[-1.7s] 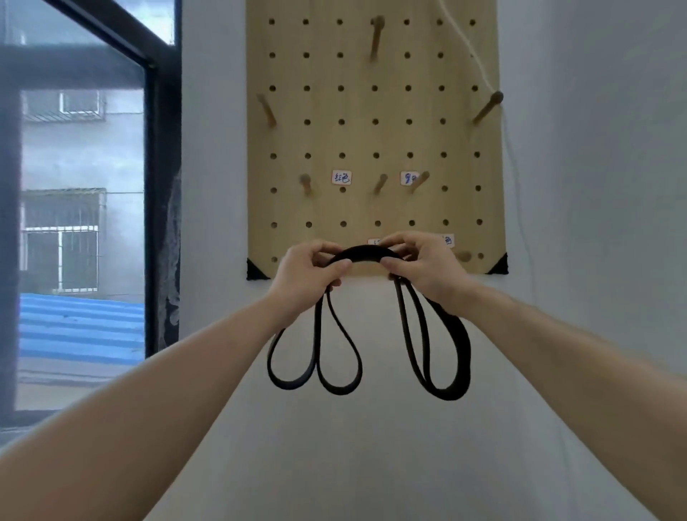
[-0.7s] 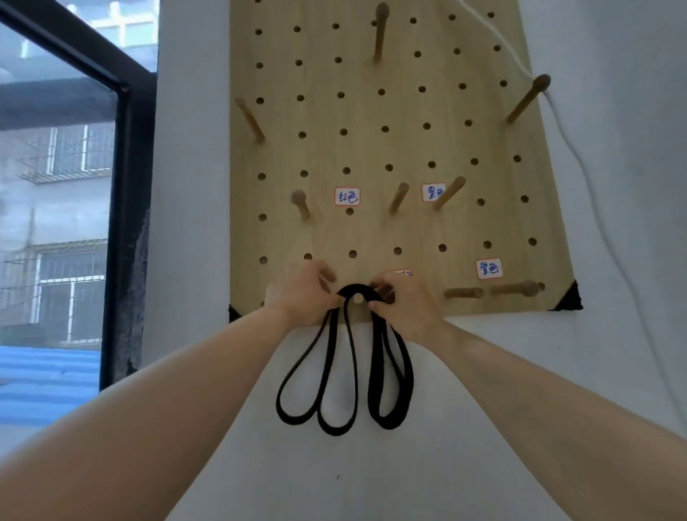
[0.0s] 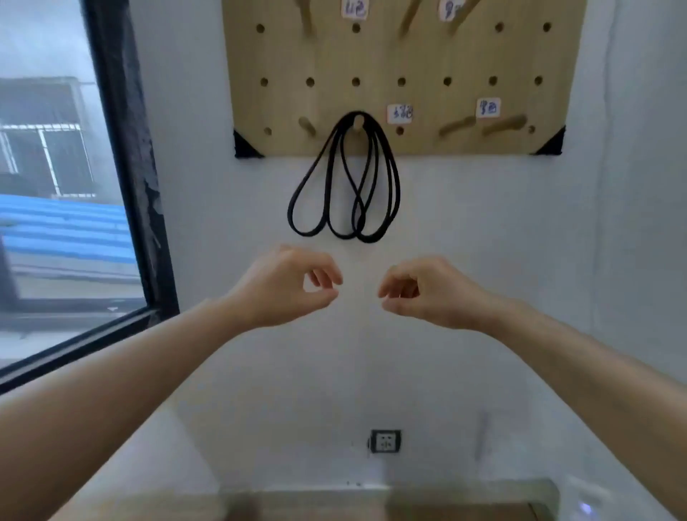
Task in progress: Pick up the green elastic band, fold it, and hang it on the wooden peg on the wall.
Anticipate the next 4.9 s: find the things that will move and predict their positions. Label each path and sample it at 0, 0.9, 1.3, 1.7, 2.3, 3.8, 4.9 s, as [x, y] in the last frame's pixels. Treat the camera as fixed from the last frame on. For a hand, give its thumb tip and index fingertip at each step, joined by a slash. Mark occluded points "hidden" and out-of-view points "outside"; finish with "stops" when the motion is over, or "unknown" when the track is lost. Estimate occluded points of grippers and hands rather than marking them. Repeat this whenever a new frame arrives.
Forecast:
green elastic band: hidden outside outside outside [393, 488] [401, 507] [317, 490]
left hand: [334, 292]/[339, 285] outside outside outside [387, 498]/[392, 493] [375, 433]/[382, 441] [312, 382]/[307, 365]
right hand: [384, 304]/[384, 301] outside outside [377, 483]/[378, 476] [403, 332]/[393, 330] [495, 347]/[490, 347] [307, 477]/[307, 459]

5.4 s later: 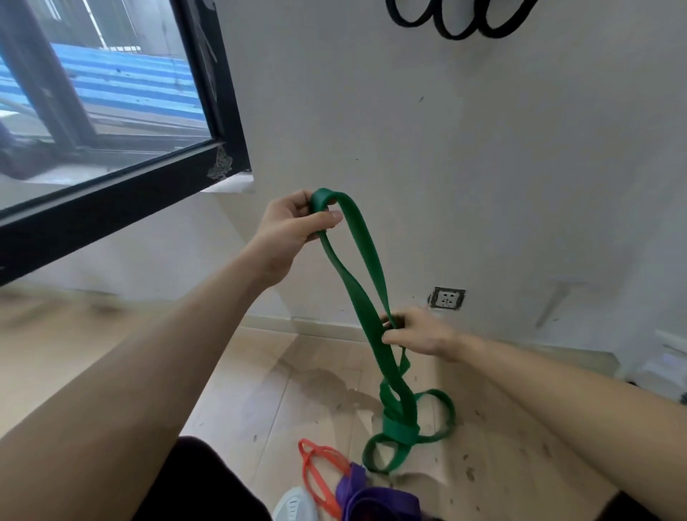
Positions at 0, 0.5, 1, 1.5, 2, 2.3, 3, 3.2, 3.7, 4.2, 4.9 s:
green elastic band: [381, 342] [417, 339] [436, 341] [428, 301] [415, 321] [430, 280] [439, 252] [430, 275] [420, 261] [407, 251] [417, 278]
left hand: [338, 220]/[335, 209] [294, 279]/[295, 270] [308, 305]/[312, 294] [419, 296]/[419, 272] [407, 279]/[404, 271] [380, 233]/[379, 229] [420, 292]/[417, 272] [440, 292]/[430, 278] [415, 265]/[412, 255] [375, 248]/[375, 245] [420, 300]/[418, 276]
right hand: [386, 338]/[372, 334] [409, 326]/[416, 324] [432, 321]/[431, 310] [421, 277]/[414, 249] [417, 340]/[408, 326] [413, 306]/[425, 290] [442, 268]/[439, 240] [430, 295]/[426, 266] [420, 328]/[418, 313] [427, 305]/[440, 284] [418, 326]/[420, 299]

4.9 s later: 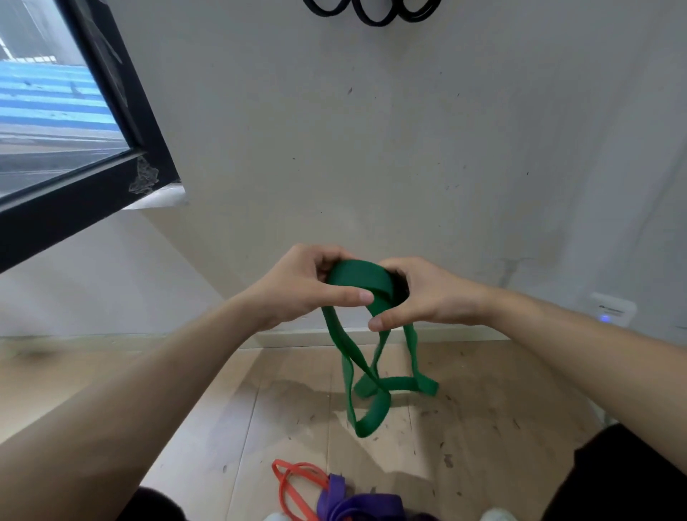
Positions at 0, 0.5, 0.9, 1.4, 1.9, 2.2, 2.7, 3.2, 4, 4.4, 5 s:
green elastic band: [363, 277] [336, 256] [343, 286] [353, 251] [376, 331] [365, 355] [353, 316] [387, 324] [367, 271] [358, 300] [374, 291]
left hand: [366, 301]/[364, 275] [343, 273]/[343, 249] [333, 241]/[331, 220] [329, 284]/[329, 257] [365, 296]/[364, 274] [359, 275]/[360, 257] [352, 269]/[356, 244] [401, 314]/[388, 273] [381, 282]/[376, 274] [377, 307]/[371, 298] [385, 318]/[380, 291]
right hand: [369, 327]/[370, 298] [373, 319]/[366, 290] [350, 318]/[356, 307] [387, 274]/[385, 257] [369, 300]/[366, 274] [370, 308]/[369, 292] [363, 270]/[357, 243] [400, 218]/[387, 198] [477, 215]/[469, 201] [393, 307]/[381, 265] [386, 264]/[381, 245]

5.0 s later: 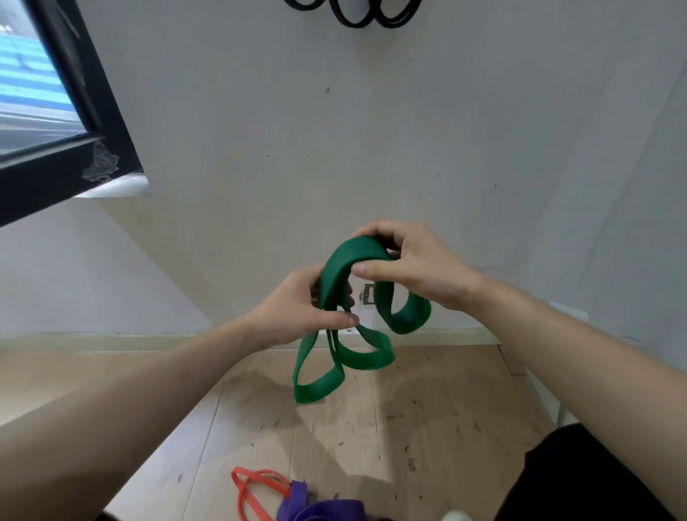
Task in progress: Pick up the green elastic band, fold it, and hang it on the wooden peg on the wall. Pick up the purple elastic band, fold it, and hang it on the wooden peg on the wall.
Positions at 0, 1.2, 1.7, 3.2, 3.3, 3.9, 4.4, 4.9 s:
green elastic band: [341, 295] [333, 287] [369, 226] outside outside outside [345, 39] [345, 39]
left hand: [352, 322]/[348, 296] [335, 268]/[337, 249] [370, 206]/[361, 179] outside outside outside [288, 94]/[296, 84] [308, 418]/[310, 410]
right hand: [354, 268]/[350, 249] [342, 275]/[341, 262] [388, 168]/[387, 151] outside outside outside [359, 77]/[357, 59] [354, 423]/[351, 413]

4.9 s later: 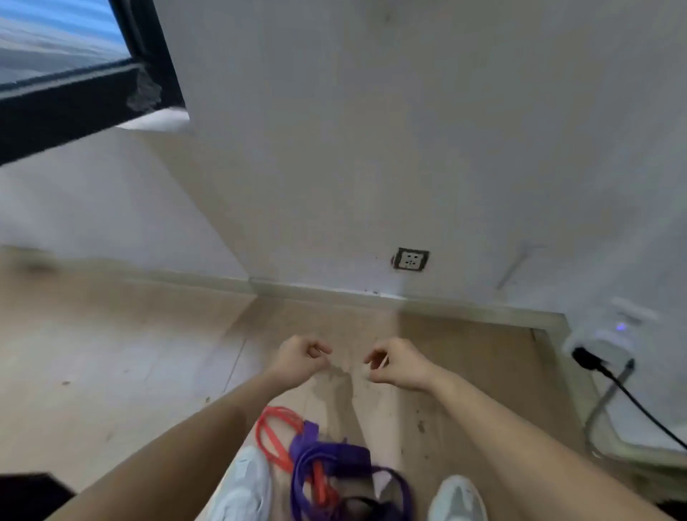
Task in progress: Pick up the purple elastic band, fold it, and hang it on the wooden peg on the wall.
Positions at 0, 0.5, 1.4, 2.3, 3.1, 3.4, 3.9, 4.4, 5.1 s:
purple elastic band: [341, 473] [344, 497] [360, 446] [298, 359] [364, 367] [353, 345] [365, 362] [278, 340] [388, 306]
left hand: [326, 368]/[329, 361] [305, 467]/[306, 459] [301, 297]/[306, 297] [215, 179]/[220, 177] [291, 216]/[292, 212] [388, 236]/[387, 223] [377, 165]/[373, 166] [229, 74]/[225, 87] [241, 176]/[245, 194]
right hand: [371, 380]/[369, 370] [369, 484]/[365, 461] [373, 420]/[379, 398] [405, 295]/[414, 282] [423, 198]/[432, 177] [407, 171]/[415, 153] [444, 246]/[433, 223] [401, 284]/[402, 273] [511, 167]/[499, 201]

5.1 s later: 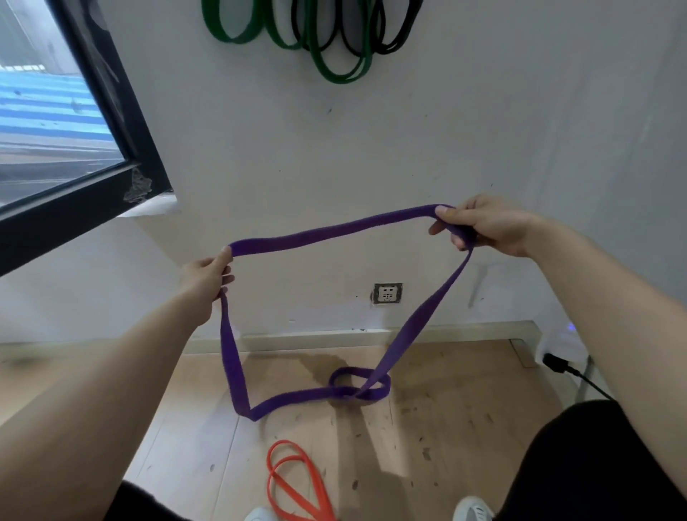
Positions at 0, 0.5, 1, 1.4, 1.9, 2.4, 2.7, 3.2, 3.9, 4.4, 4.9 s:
purple elastic band: [349, 322] [348, 334] [350, 352] [375, 319] [383, 315] [375, 307] [352, 342] [341, 332] [341, 314] [354, 339] [339, 349]
left hand: [229, 246]/[233, 260] [205, 225]/[209, 240] [245, 277]/[236, 280] [362, 295]/[366, 286] [411, 297]/[400, 257] [370, 325]/[370, 316] [328, 267]/[335, 243] [313, 257]/[314, 237] [226, 239]/[215, 223] [311, 295]/[305, 259] [345, 283]/[338, 275]
right hand: [438, 210]/[437, 236] [463, 252]/[451, 236] [420, 231]/[421, 234] [392, 179]/[395, 191] [406, 177]/[413, 194] [455, 172]/[455, 181] [440, 306]/[461, 312] [335, 310]/[327, 290] [342, 313]/[338, 296] [349, 270]/[339, 251] [345, 293]/[338, 264]

